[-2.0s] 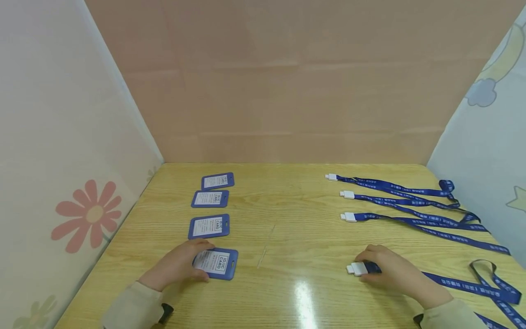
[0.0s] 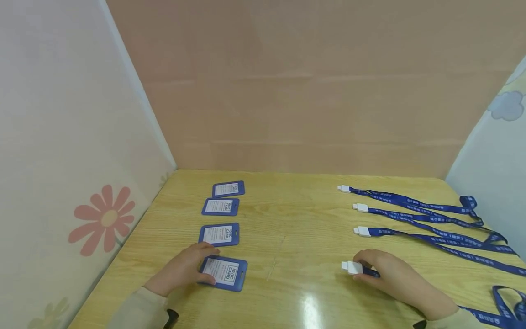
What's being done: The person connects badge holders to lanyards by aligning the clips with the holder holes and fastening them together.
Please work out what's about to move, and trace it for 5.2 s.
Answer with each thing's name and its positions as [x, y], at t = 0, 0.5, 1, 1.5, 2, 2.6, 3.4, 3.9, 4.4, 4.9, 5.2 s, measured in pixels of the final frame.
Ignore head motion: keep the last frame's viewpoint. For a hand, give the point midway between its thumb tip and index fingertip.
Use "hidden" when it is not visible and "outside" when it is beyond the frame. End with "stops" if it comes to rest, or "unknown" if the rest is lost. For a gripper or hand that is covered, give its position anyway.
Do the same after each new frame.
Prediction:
blue lanyard with white clip: [475, 314] [473, 312] [464, 310] [459, 309] [452, 308] [443, 305] [428, 301] [418, 298] [415, 298] [408, 295] [403, 295]
right hand: [358, 276] [350, 272] [345, 272] [339, 271] [333, 271] [327, 272] [316, 272] [309, 273] [305, 274] [298, 274] [295, 274]

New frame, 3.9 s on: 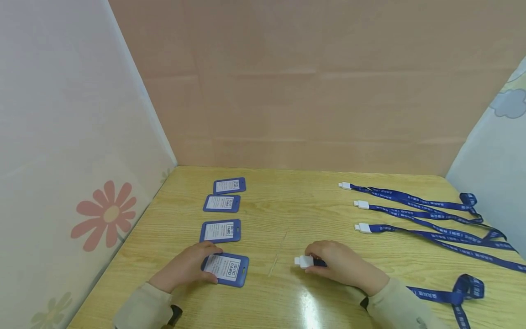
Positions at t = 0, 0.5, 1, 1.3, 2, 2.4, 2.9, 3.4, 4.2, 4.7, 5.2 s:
blue lanyard with white clip: [419, 293] [416, 293] [409, 291] [404, 290] [400, 289] [396, 289] [393, 289] [390, 288] [384, 286] [380, 285] [378, 285]
right hand: [311, 269] [307, 270] [300, 270] [297, 270] [292, 271] [289, 272] [286, 272] [284, 274] [278, 275] [274, 275] [271, 275]

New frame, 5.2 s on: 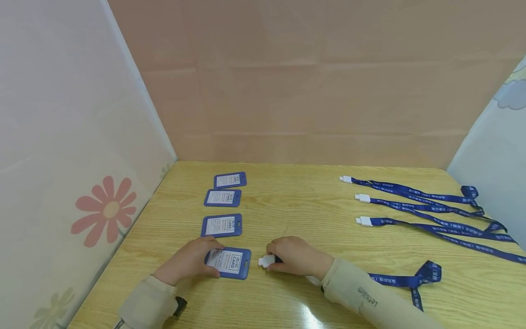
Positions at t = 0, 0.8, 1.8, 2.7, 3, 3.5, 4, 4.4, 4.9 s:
right hand: [273, 270] [270, 271] [265, 273] [262, 272] stops

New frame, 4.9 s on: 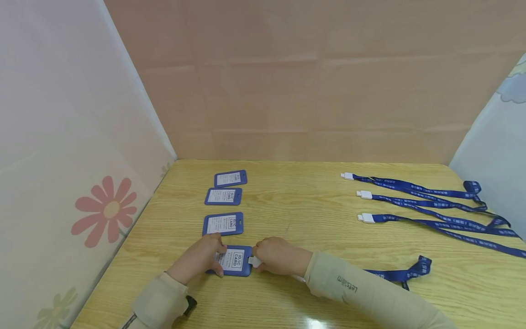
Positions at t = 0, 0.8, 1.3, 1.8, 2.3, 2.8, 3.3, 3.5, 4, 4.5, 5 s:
blue lanyard with white clip: [375, 273] [380, 274] [339, 273] stops
blue lanyard with white clip: [440, 225] [440, 225] [440, 225] [440, 225] [459, 225] [455, 227] [454, 227] [453, 227] [457, 226] [459, 227] [450, 226]
left hand: [228, 267] [227, 268] [225, 267] [219, 222] stops
right hand: [260, 269] [261, 268] [349, 221] [393, 218] [381, 223] [376, 224] [373, 223] [374, 222] [372, 215] [364, 210] [356, 209]

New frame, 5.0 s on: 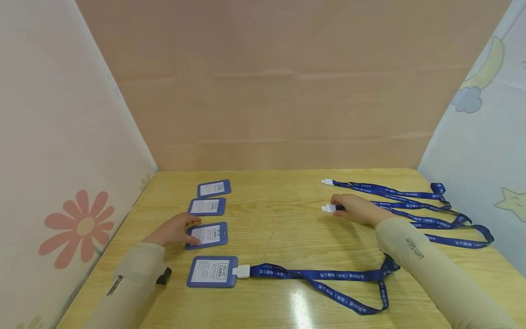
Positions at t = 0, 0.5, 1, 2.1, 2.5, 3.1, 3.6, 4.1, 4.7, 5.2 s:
blue lanyard with white clip: [419, 226] [411, 225] [404, 226] [391, 227] [386, 226] [381, 225] [376, 224] [372, 224] [369, 223] [367, 223]
right hand: [337, 213] [329, 212] [320, 213] [307, 216] [302, 216] [297, 217] [293, 218] [290, 219] [288, 221] [285, 221]

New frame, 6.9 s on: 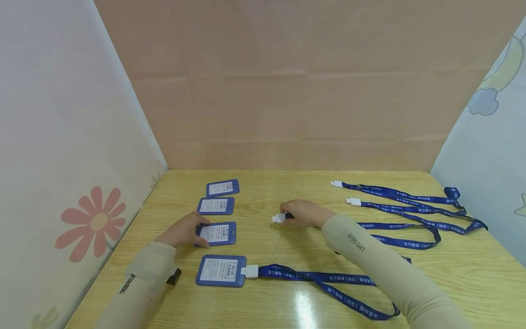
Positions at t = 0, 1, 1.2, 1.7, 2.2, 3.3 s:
blue lanyard with white clip: [372, 226] [365, 225] [363, 225] [360, 225] [356, 224] [349, 224]
right hand: [286, 224] [280, 226] [279, 226] [275, 227] [271, 228] [266, 229]

